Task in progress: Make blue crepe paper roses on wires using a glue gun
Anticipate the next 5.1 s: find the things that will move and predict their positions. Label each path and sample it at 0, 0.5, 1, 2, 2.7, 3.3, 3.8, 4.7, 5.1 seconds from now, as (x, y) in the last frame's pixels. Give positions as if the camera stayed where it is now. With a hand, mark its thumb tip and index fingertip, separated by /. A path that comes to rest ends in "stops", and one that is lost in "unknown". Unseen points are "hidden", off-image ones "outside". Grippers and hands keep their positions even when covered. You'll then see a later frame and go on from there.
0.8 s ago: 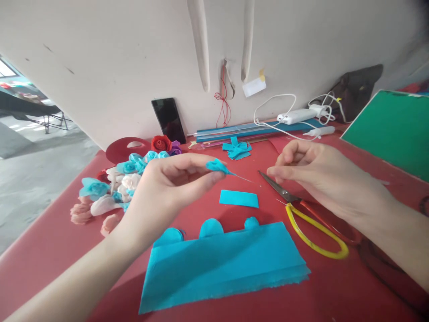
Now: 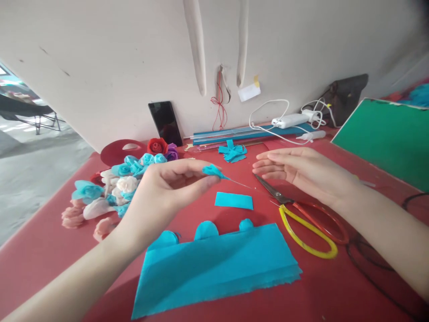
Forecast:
blue crepe paper rose on wire: (212, 171) (214, 173) (216, 175) (216, 175) (221, 178) (237, 173) (240, 195) (260, 224) (262, 232)
left hand: (220, 177)/(220, 176) (219, 179)/(221, 177) (223, 182)/(222, 179) (221, 181)/(221, 180) (225, 185)/(230, 183) (240, 202)/(242, 178) (248, 213)/(254, 228) (239, 216)/(258, 212) (239, 218)/(256, 214)
right hand: (266, 155)/(259, 161) (273, 148)/(287, 160) (269, 154)/(275, 153) (268, 152)/(268, 157) (272, 149)/(264, 148) (245, 199)/(246, 218) (238, 212)/(249, 240) (242, 220)/(240, 238) (243, 216)/(224, 224)

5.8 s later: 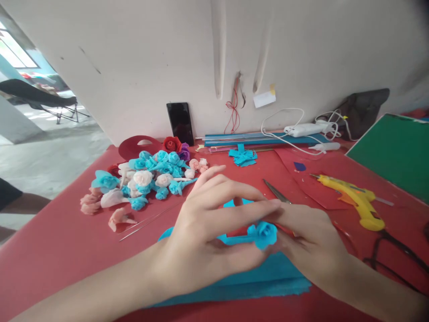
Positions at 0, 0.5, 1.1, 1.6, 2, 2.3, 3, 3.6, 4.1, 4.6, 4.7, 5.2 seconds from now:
blue crepe paper rose on wire: (264, 234) (275, 242) (273, 241) (270, 237) (275, 236) (269, 221) (257, 195) (254, 198) (256, 201) (256, 199) (257, 197) (251, 193)
left hand: (271, 234)/(280, 212) (267, 231)/(284, 222) (264, 230)/(281, 215) (262, 223)/(278, 220) (265, 227)/(280, 218) (271, 235)/(280, 210) (272, 226)/(282, 223) (273, 222)/(286, 221) (271, 224)/(291, 223) (266, 218)/(286, 227) (264, 217)/(286, 226) (260, 208)/(269, 233)
right hand: (264, 225)/(257, 239) (264, 224)/(255, 240) (262, 227)/(251, 240) (262, 225)/(252, 240) (258, 222)/(257, 238) (257, 223)/(248, 230) (257, 224)/(267, 258) (260, 221)/(265, 252) (264, 226)/(264, 252) (261, 227)/(264, 257) (260, 225)/(262, 257) (257, 223)/(262, 253)

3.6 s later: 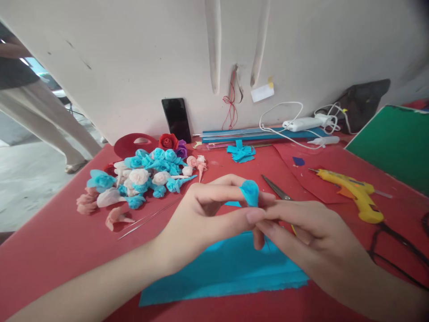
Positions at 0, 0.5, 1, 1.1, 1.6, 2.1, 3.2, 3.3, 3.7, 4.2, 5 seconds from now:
blue crepe paper rose on wire: (251, 193) (253, 196) (253, 194) (254, 192) (248, 188) (263, 164) (273, 205) (271, 206) (254, 164) (255, 201) (255, 201)
left hand: (270, 218)/(283, 216) (267, 219)/(288, 219) (263, 214)/(282, 222) (260, 213)/(283, 221) (257, 204)/(266, 229) (215, 163)/(195, 184) (258, 235)/(267, 228) (257, 235)/(265, 230) (257, 232)/(263, 222) (256, 230)/(259, 232) (255, 229)/(257, 231)
right hand: (256, 217)/(262, 248) (261, 222)/(261, 248) (258, 223)/(262, 253) (257, 221)/(259, 254) (254, 219)/(259, 249) (261, 187)/(255, 200) (267, 201)/(251, 201) (267, 201)/(251, 201) (267, 184)/(263, 198) (275, 212)/(283, 227) (274, 214)/(283, 230)

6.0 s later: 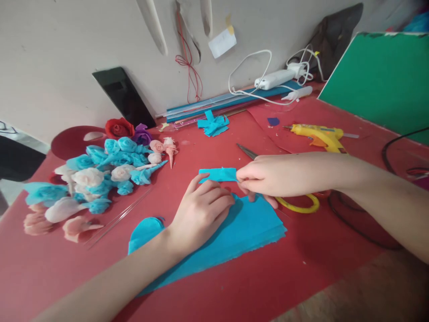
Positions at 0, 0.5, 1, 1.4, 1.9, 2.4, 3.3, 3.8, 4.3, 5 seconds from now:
blue crepe paper rose on wire: (226, 174) (224, 177) (230, 174) (210, 192) (208, 177) (207, 183) (208, 179) (241, 184) (238, 188) (222, 236)
small blue crepe paper petal: hidden (227, 190) (175, 151) (181, 170) (194, 165) (195, 170) hidden (174, 163) (184, 164) (208, 194)
left hand: (230, 201)/(234, 205) (220, 189)/(220, 191) (165, 154)/(141, 137) (174, 177)/(172, 136) (174, 180)/(179, 138) (180, 202)/(187, 148) unknown
right hand: (248, 184)/(258, 196) (241, 188)/(255, 202) (218, 188)/(223, 206) (212, 200)/(223, 225) (218, 206)/(255, 234) (225, 216)/(263, 237) (212, 199)/(221, 221) (219, 203)/(210, 226) (214, 200)/(215, 237) (209, 243)/(211, 256)

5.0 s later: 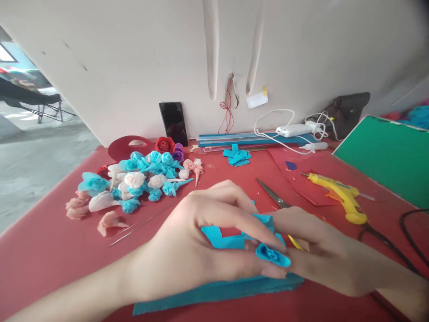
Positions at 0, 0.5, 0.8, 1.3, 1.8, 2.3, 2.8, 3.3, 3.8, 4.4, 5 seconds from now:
blue crepe paper rose on wire: (272, 256) (274, 249) (275, 247) (281, 181) (264, 190) (266, 186) (263, 210) (264, 203) (263, 204) (259, 193) (254, 206)
small blue crepe paper petal: (264, 221) (258, 215) (260, 211) (247, 197) (247, 199) (251, 194) (258, 198) (252, 199) (254, 201) (253, 196) hidden
left hand: (274, 278)/(292, 262) (271, 258)/(288, 250) (272, 268)/(287, 244) (242, 210)/(255, 222) (251, 211)/(250, 173) (248, 195)/(245, 205) (255, 200)/(249, 212) (250, 196)/(254, 208) (253, 197)/(259, 214) (251, 205)/(257, 207) (261, 223)/(259, 214)
right hand: (262, 259)/(253, 274) (261, 250)/(254, 259) (265, 249)/(260, 257) (274, 194)/(262, 196) (260, 204)/(252, 210) (264, 199)/(267, 219) (259, 221)/(257, 238) (256, 219)/(252, 219) (259, 219)/(253, 213) (262, 204)/(256, 208) (252, 219)/(248, 227)

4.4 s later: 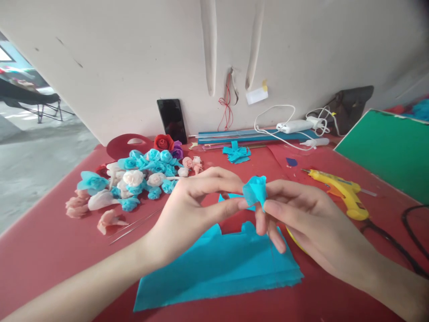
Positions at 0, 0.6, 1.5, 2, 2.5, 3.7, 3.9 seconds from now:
blue crepe paper rose on wire: (258, 190) (253, 203) (256, 223) (261, 228) (262, 223) (256, 229) (256, 230)
left hand: (250, 202)/(256, 204) (259, 220)/(258, 211) (264, 246)/(260, 228) (267, 245)/(259, 232) (264, 238)/(263, 231) (251, 244)/(275, 217) (253, 238)/(281, 224)
right hand: (261, 200)/(255, 205) (251, 216)/(247, 224) (255, 238)/(244, 249) (254, 234)/(243, 245) (254, 233)/(246, 239) (263, 242)/(266, 252) (262, 240)/(270, 252)

